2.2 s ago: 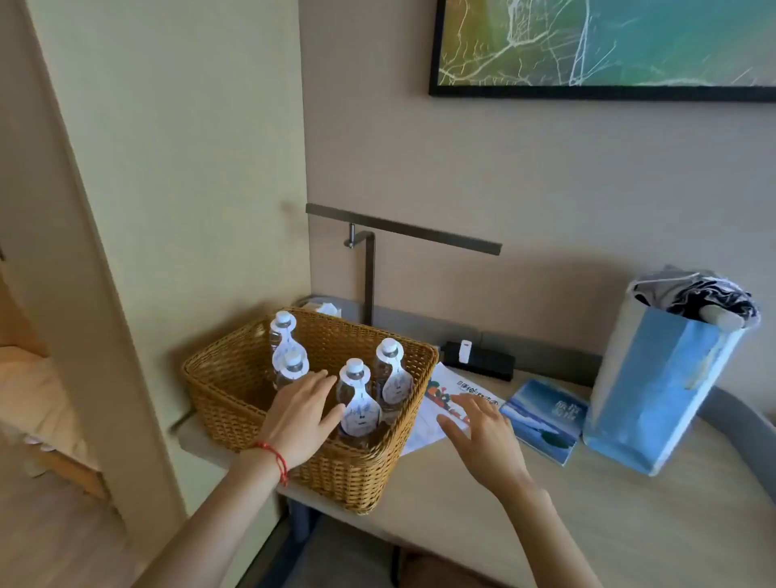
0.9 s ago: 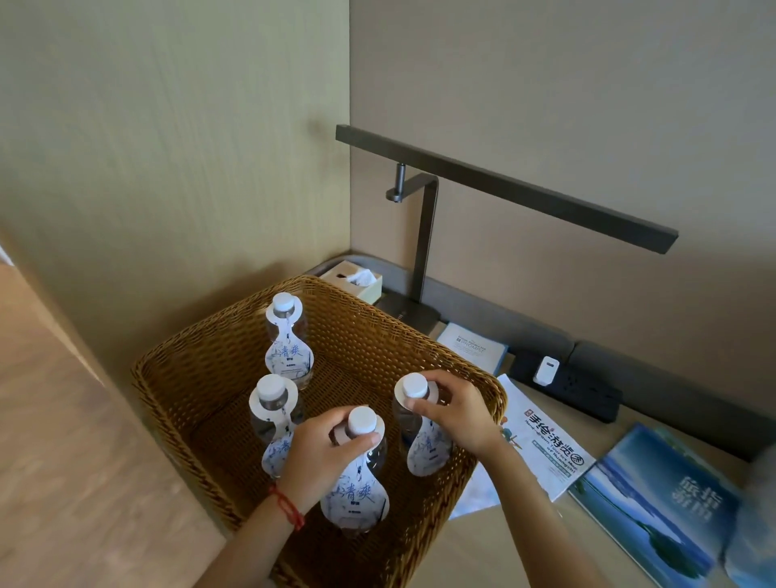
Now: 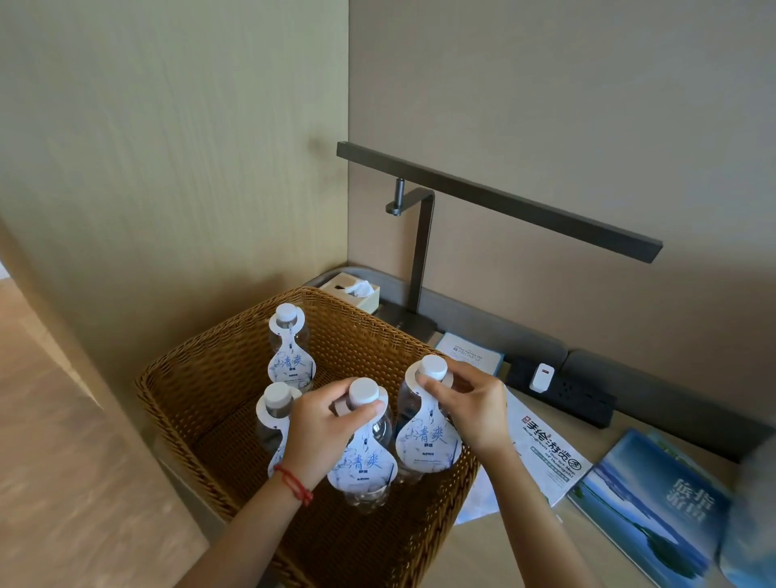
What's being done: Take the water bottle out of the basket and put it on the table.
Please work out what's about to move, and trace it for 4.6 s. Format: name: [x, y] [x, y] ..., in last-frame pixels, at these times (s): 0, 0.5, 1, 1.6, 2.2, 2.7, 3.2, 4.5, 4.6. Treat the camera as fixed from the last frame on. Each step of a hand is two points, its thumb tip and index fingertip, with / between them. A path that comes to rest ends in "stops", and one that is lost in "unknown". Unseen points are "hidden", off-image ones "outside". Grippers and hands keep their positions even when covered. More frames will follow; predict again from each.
clear water bottle with blue band: [365, 449] [353, 407] [408, 422] [671, 572] [668, 580] [643, 566] [639, 569] [636, 562] [636, 562]
clear water bottle with blue band: [423, 421] [432, 401] [534, 464] outside outside outside outside outside outside
white and blue paper bottle tag: [363, 456] [347, 409] [403, 431] outside outside outside outside stops
white and blue paper bottle tag: [428, 433] [445, 415] [559, 489] outside outside outside outside outside outside
left hand: [382, 404]/[381, 389] [379, 343]/[372, 329] [469, 343]/[459, 317] [739, 501]/[752, 483] [730, 555]/[738, 533] [697, 545]/[700, 516] [698, 547]/[694, 520] outside/[327, 543] outside/[254, 548]
right hand: [421, 377]/[426, 358] [442, 334]/[453, 321] [566, 374]/[581, 360] outside outside outside outside outside/[528, 561] outside/[459, 569]

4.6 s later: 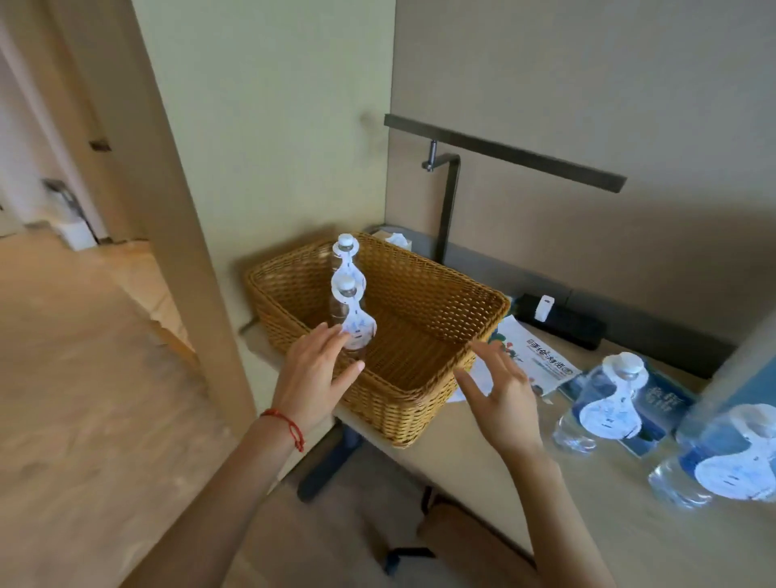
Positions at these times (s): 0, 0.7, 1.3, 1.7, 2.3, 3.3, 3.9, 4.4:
clear water bottle with blue band: [346, 264] [346, 264] [346, 264] [343, 273] [347, 276] [320, 246] [308, 235] [383, 335]
clear water bottle with blue band: [348, 318] [348, 318] [348, 318] [347, 323] [347, 325] [353, 277] [360, 271] [487, 442]
white and blue paper bottle tag: [349, 269] [349, 269] [349, 269] [346, 276] [337, 279] [305, 248] [289, 236] [355, 339]
white and blue paper bottle tag: [356, 323] [356, 323] [356, 323] [352, 331] [353, 339] [360, 290] [367, 290] [511, 505]
left hand: [359, 363]/[347, 333] [274, 314]/[266, 290] [330, 255]/[331, 242] [344, 246]/[349, 232] [351, 249]/[353, 243] [325, 208]/[327, 203] [310, 185]/[327, 178] [408, 276]/[415, 260]
right hand: [455, 371]/[467, 346] [360, 313]/[375, 293] [351, 280]/[370, 269] [337, 285]/[353, 274] [335, 290]/[348, 280] [353, 234]/[365, 228] [371, 211]/[386, 207] [515, 355]/[527, 378]

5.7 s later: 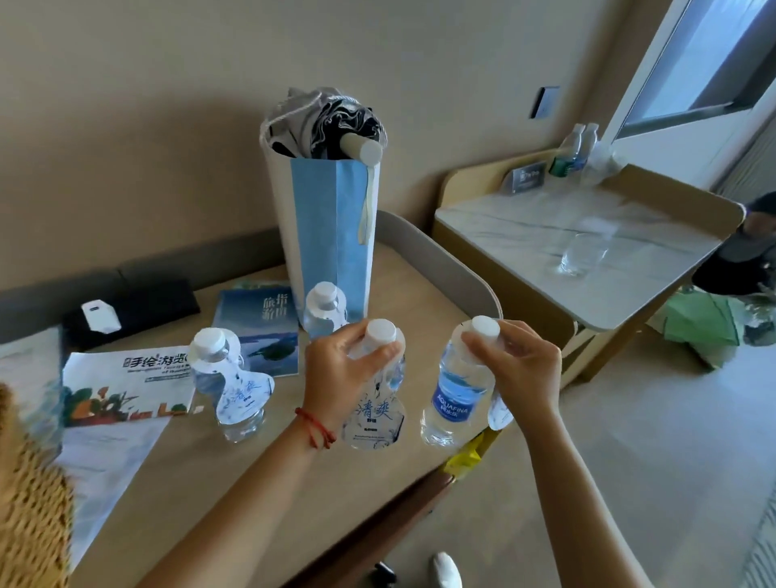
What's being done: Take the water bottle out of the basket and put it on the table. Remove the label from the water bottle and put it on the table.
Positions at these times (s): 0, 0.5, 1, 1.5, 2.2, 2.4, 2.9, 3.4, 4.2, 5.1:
clear water bottle with blue band: [376, 386] [418, 336] [412, 328] stops
clear water bottle with blue band: [460, 383] [477, 316] [458, 306] [459, 307] [459, 310] [459, 310] [459, 310] [463, 307] [469, 304] [471, 300]
white and blue paper bottle tag: [373, 413] [431, 352] [428, 337] [427, 341] [438, 331] stops
white and blue paper bottle tag: [500, 410] [507, 328] [485, 315] [491, 316] [484, 308] [484, 308] [484, 308] [477, 307] [495, 292] [482, 363]
left hand: [398, 341]/[391, 322] [427, 303]/[415, 284] [418, 297]/[408, 281] [417, 302]/[402, 289] [434, 306]/[413, 282] [453, 311]/[435, 290] [477, 309]/[460, 291] [470, 301]/[444, 286] [471, 299]/[448, 281] [467, 303]/[448, 281]
right hand: [463, 331]/[477, 323] [476, 282]/[485, 268] [460, 277]/[462, 265] [462, 281]/[465, 267] [487, 285]/[484, 264] [497, 294]/[496, 272] [490, 282]/[482, 270] [472, 273]/[466, 276] [471, 260]/[475, 263] [480, 323]/[480, 327]

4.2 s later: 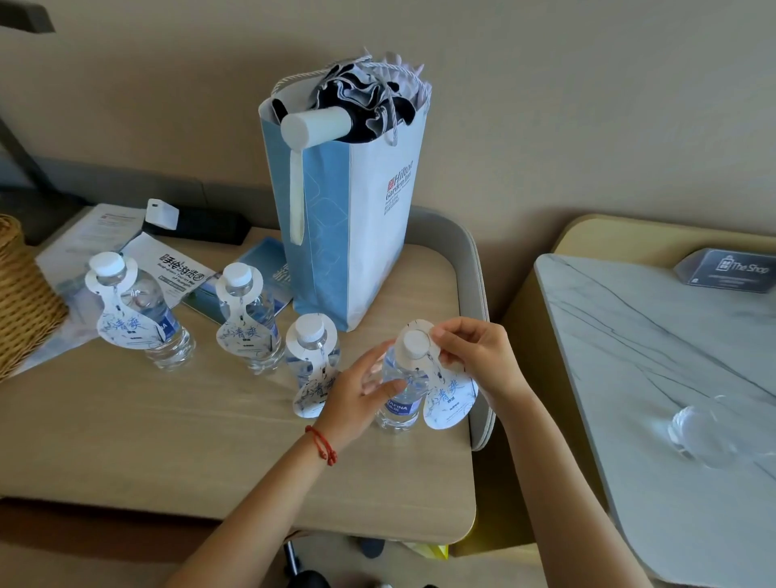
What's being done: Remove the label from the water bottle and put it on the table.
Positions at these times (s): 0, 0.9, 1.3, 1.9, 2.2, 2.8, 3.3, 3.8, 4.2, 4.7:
white and blue paper bottle tag: [445, 392] [422, 465] [421, 482] stops
left hand: [407, 381]/[398, 340] [403, 382]/[397, 341] [403, 379]/[396, 339] [395, 383]/[387, 345] [346, 372]/[340, 342] [292, 363]/[289, 329] [300, 359]/[292, 322] stops
right hand: [431, 331]/[428, 338] [450, 417]/[444, 421] [448, 432]/[442, 439] [455, 387]/[455, 383] [453, 324]/[451, 319] [335, 323]/[331, 322] [332, 314]/[321, 316] [325, 318]/[312, 319] [318, 312]/[304, 315] [313, 304]/[303, 310]

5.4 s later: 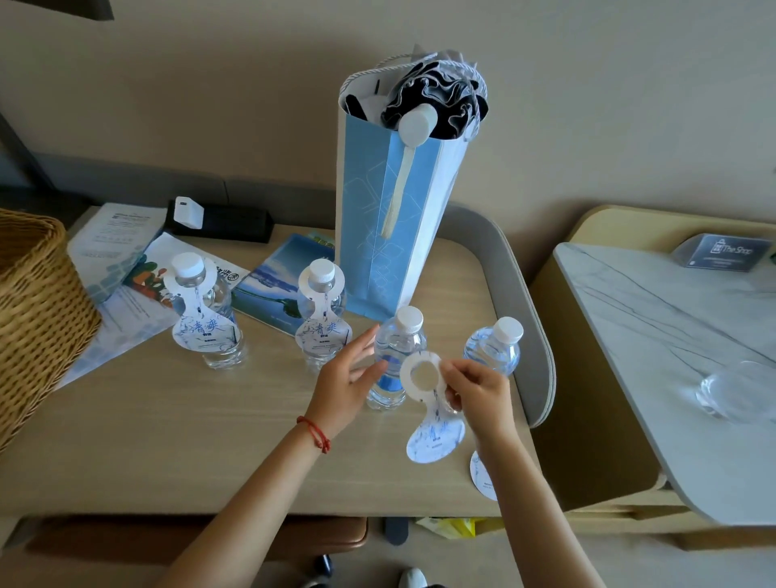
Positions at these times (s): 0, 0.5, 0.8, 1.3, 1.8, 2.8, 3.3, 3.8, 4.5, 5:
white and blue paper bottle tag: [323, 330] [323, 330] [323, 330] [323, 330] [323, 330] [321, 303] [315, 341] [295, 447] [291, 462] [291, 462]
white and blue paper bottle tag: [434, 424] [415, 480] [410, 476] stops
left hand: [386, 360]/[373, 319] [385, 361]/[373, 324] [379, 367]/[371, 329] [319, 373]/[313, 341] [295, 310]/[285, 284] [309, 303]/[306, 276] [291, 313]/[289, 285] [237, 394]/[231, 378] [217, 407]/[205, 386] [161, 327]/[145, 300]
right hand: [442, 363]/[436, 378] [435, 421]/[428, 424] [432, 416]/[429, 418] [389, 376]/[390, 375] [353, 267]/[354, 259] [333, 253]/[326, 256] [332, 288]/[328, 295] [317, 380]/[312, 390] [283, 369]/[286, 366] [233, 290]/[226, 298]

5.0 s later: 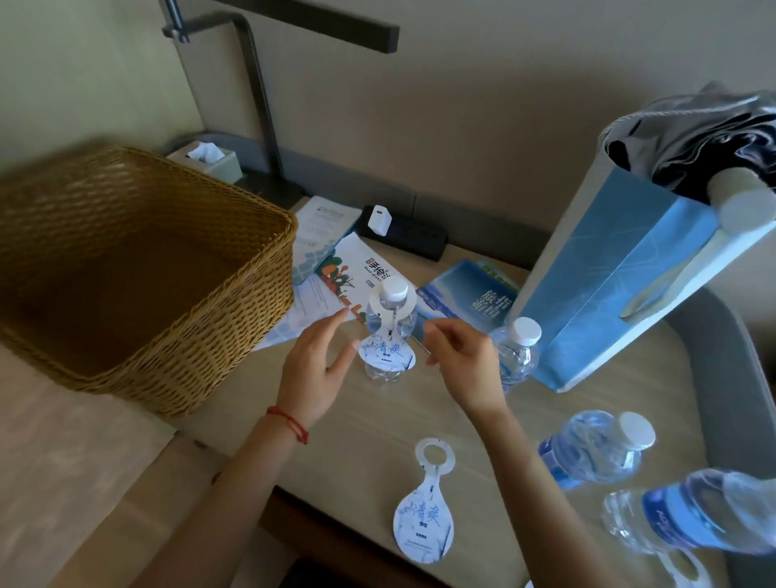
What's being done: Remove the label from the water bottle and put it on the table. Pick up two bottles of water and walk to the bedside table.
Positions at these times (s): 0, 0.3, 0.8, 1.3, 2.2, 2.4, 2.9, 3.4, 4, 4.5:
clear water bottle with blue band: [389, 331] [385, 328] [386, 331] [387, 331] [387, 328] [387, 328] [389, 327] [390, 323] [356, 329] [297, 365]
clear water bottle with blue band: [509, 358] [509, 358] [509, 358] [509, 358] [509, 358] [509, 358] [509, 358] [496, 363] [454, 358] [397, 397]
white and blue paper bottle tag: [387, 346] [388, 342] [394, 344] [386, 328] [365, 474] stops
left hand: [357, 341]/[349, 310] [367, 317]/[370, 287] [378, 320]/[379, 280] [378, 322]/[384, 291] [378, 326]/[380, 288] [378, 325]/[381, 287] [387, 344]/[386, 301] [405, 338]/[397, 297] [370, 315]/[372, 298] [315, 331]/[323, 324]
right hand: [428, 325]/[421, 332] [422, 300]/[409, 305] [416, 303]/[412, 300] [413, 292]/[404, 286] [399, 425]/[393, 427] [398, 423]/[400, 427] [477, 377]/[511, 388] [474, 352]/[525, 347] [448, 340]/[477, 330] [408, 355]/[413, 351]

